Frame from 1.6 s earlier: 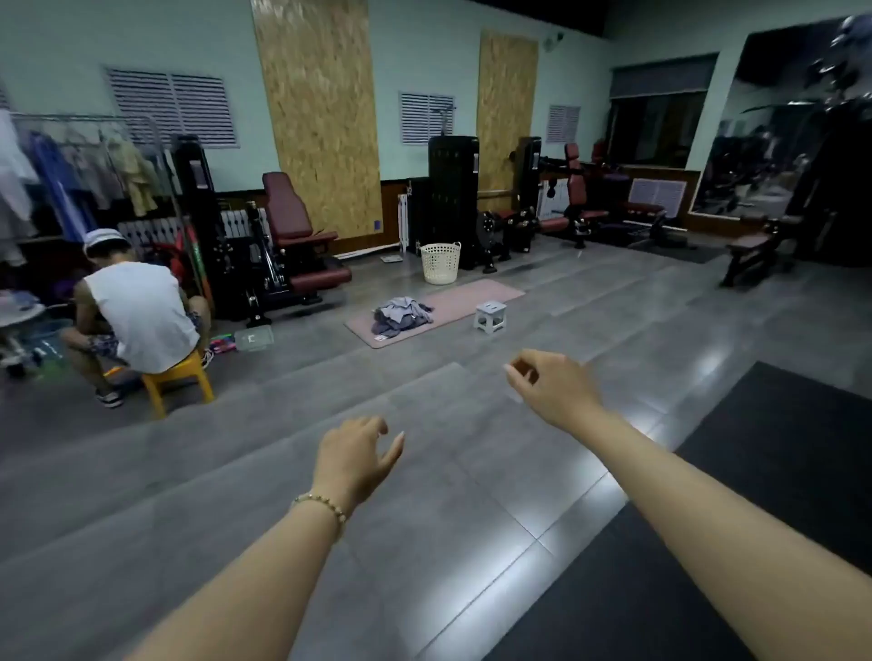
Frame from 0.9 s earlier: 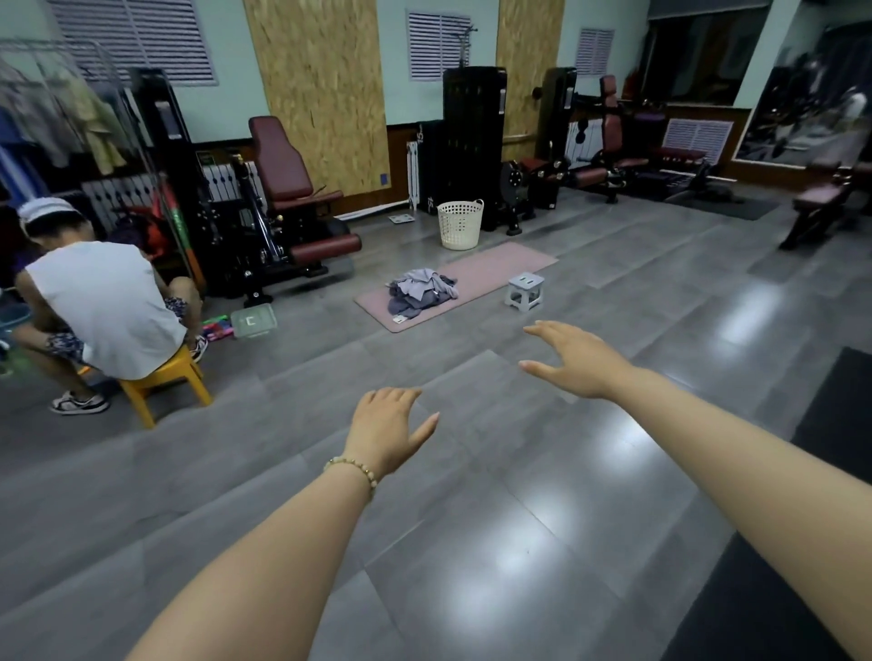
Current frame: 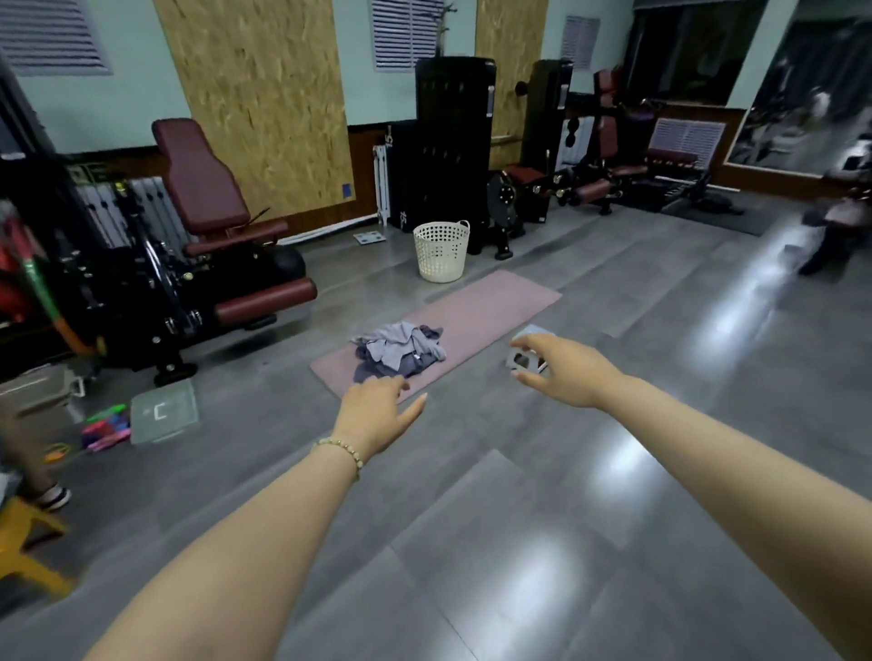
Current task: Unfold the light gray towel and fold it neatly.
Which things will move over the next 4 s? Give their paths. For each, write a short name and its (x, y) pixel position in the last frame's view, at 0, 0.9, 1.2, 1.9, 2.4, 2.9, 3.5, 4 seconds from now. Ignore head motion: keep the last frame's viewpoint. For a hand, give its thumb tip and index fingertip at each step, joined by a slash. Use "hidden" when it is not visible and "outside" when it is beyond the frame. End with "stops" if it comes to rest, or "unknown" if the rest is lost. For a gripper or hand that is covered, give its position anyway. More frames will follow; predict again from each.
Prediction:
left hand: (426, 395)/(405, 387) (467, 237)/(452, 247) (465, 216)/(455, 220) (449, 202)/(440, 203) (445, 200)/(435, 207) (437, 224)/(428, 236) (422, 307)/(411, 312) (417, 319)/(409, 326)
right hand: (515, 369)/(513, 339) (503, 228)/(502, 221) (498, 210)/(498, 205) (467, 187)/(462, 182) (459, 192)/(454, 189) (444, 219)/(436, 220) (430, 301)/(425, 305) (419, 317)/(417, 328)

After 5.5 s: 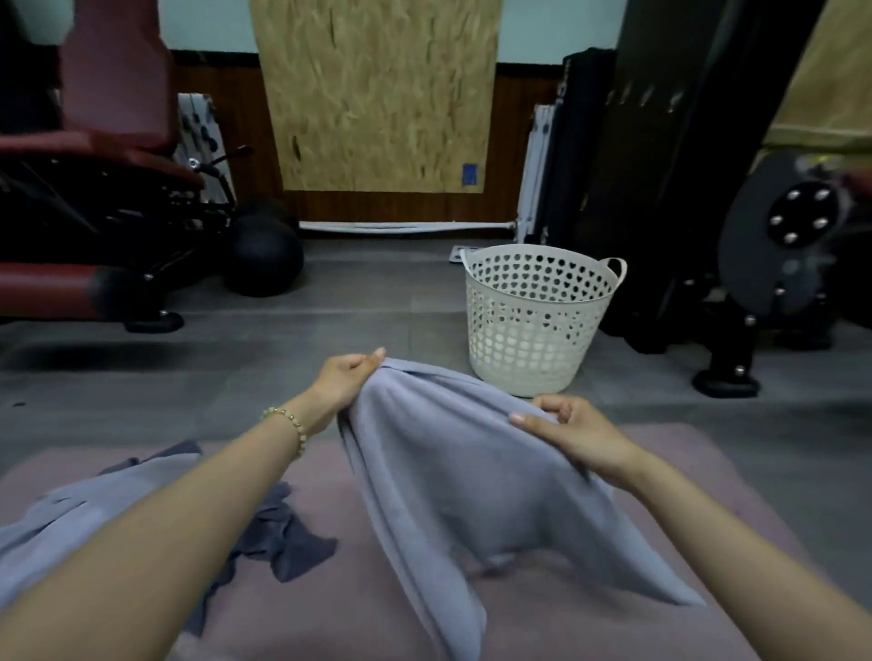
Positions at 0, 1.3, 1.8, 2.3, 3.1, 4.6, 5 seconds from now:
light gray towel: (470, 477) (505, 527) (502, 513) (532, 539) (515, 399) (554, 564) (583, 537)
left hand: (386, 348)/(383, 375) (529, 399)/(548, 433) (537, 409)/(517, 443) (561, 428)/(561, 466) (481, 293)/(488, 314) (585, 472)/(579, 475) (622, 432)/(622, 435)
right hand: (511, 418)/(515, 433) (555, 436)/(549, 435) (606, 398)/(583, 400) (571, 442)/(594, 458) (628, 307)/(632, 321) (614, 561)/(631, 564) (680, 526)/(678, 547)

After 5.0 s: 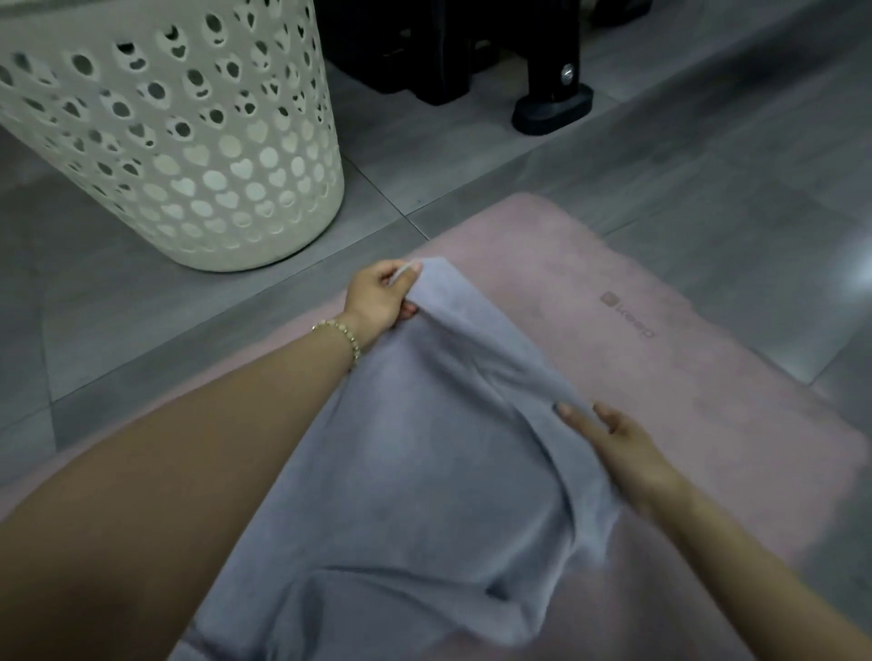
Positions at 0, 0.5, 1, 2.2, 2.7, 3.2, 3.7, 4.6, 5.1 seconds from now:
light gray towel: (409, 497) (376, 477) (370, 528) (324, 579) outside outside outside outside outside
left hand: (416, 267)/(421, 272) (489, 444)/(465, 403) (479, 506)/(453, 449) outside outside outside outside outside outside
right hand: (549, 406)/(554, 427) (607, 469)/(620, 481) (691, 496)/(703, 488) outside/(149, 648) outside outside outside outside outside

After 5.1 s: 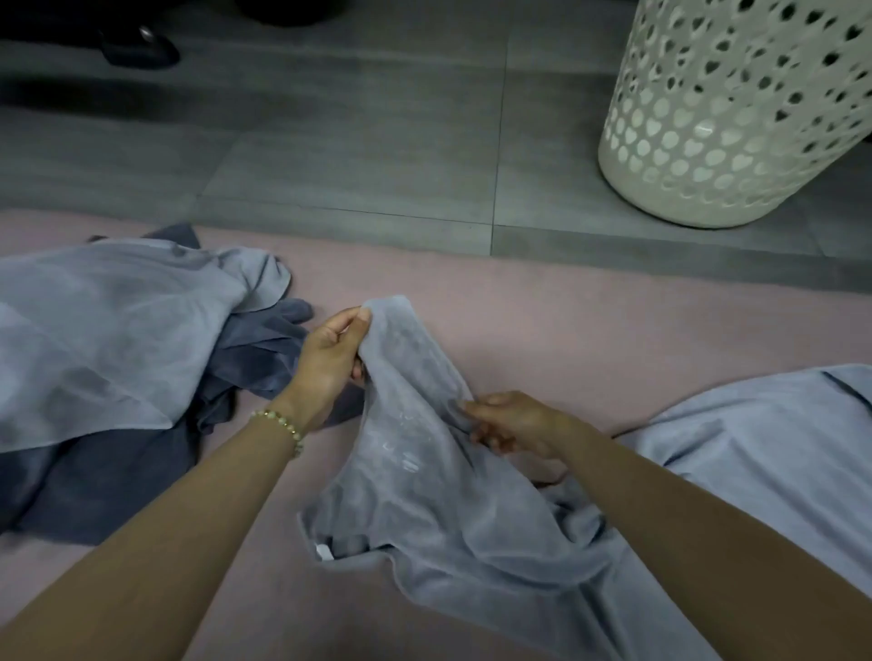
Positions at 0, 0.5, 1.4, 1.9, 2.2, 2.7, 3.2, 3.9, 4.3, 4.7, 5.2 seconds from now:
light gray towel: (586, 532) (489, 434) (554, 481) (542, 496) (603, 497) (762, 537) (729, 506) (740, 525) (688, 527) (654, 518) (647, 514)
left hand: (367, 310)/(379, 328) (294, 276)/(299, 274) (287, 493)/(269, 520) (203, 471)/(206, 493) (345, 417)/(340, 443) (666, 428)/(661, 459) (732, 489)/(732, 519) (706, 436)/(721, 460) (602, 404)/(615, 423) (575, 423)/(572, 442) (601, 418)/(570, 457)
right hand: (453, 402)/(459, 416) (424, 259)/(423, 262) (359, 546)/(382, 518) (332, 561)/(338, 563) (496, 492)/(496, 487) (774, 556)/(772, 537) outside outside (697, 528)/(677, 492) (608, 459)/(607, 450) (591, 400)/(584, 399)

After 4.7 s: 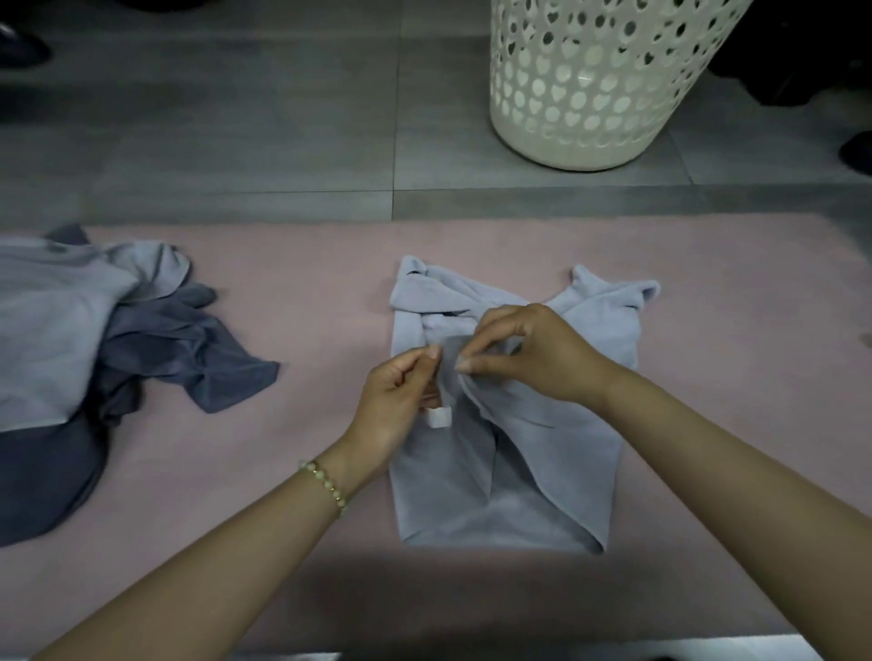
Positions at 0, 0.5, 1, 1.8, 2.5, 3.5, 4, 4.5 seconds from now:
light gray towel: (507, 416) (500, 413) (467, 413) (453, 407) (447, 381) (466, 105) hidden hidden
left hand: (435, 346)/(445, 368) (450, 335)/(436, 378) (349, 325)/(354, 351) (437, 318)/(417, 309) (424, 298)/(445, 310) outside unknown
right hand: (457, 370)/(457, 362) (446, 323)/(444, 324) (513, 418)/(531, 427) (485, 348)/(505, 360) (461, 284)/(452, 296) outside unknown

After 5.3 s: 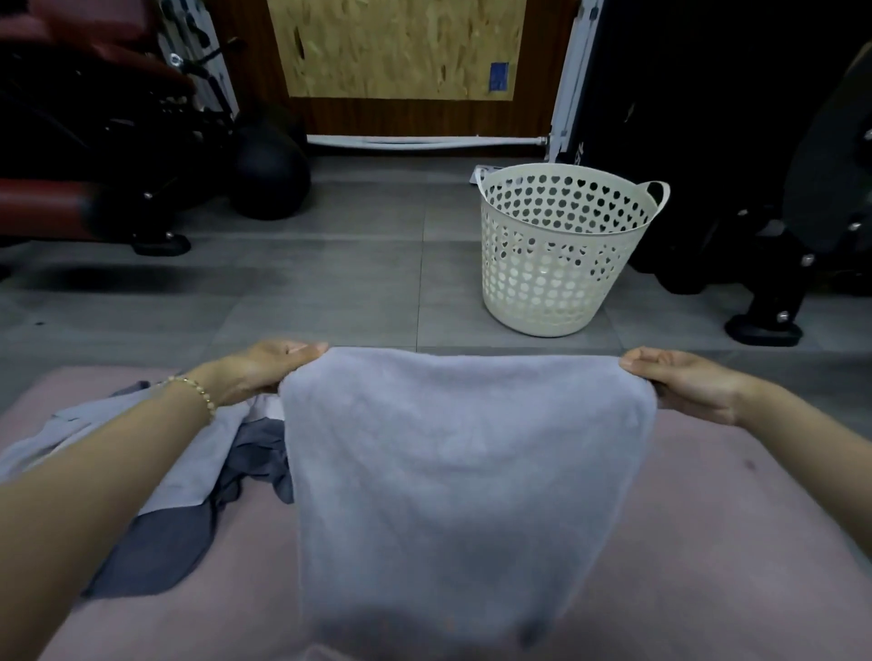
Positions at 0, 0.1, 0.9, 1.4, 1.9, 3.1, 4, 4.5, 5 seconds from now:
light gray towel: (461, 491) (459, 498) (446, 503) (445, 495) (454, 501) (455, 500) (451, 500) (447, 497) (452, 445)
left hand: (328, 346)/(323, 378) (342, 367)/(322, 386) (429, 454)/(413, 434) (461, 539)/(453, 511) (460, 562)/(444, 521) (516, 584)/(502, 540) (362, 545)/(357, 557) (341, 540)/(349, 545) (354, 459)/(347, 469)
right hand: (615, 366)/(619, 376) (586, 376)/(597, 383) (544, 452)/(544, 447) (517, 588)/(527, 600) (574, 589)/(570, 597) (581, 617)/(589, 606) (536, 559)/(547, 565) (547, 532)/(547, 520) (538, 468)/(546, 473)

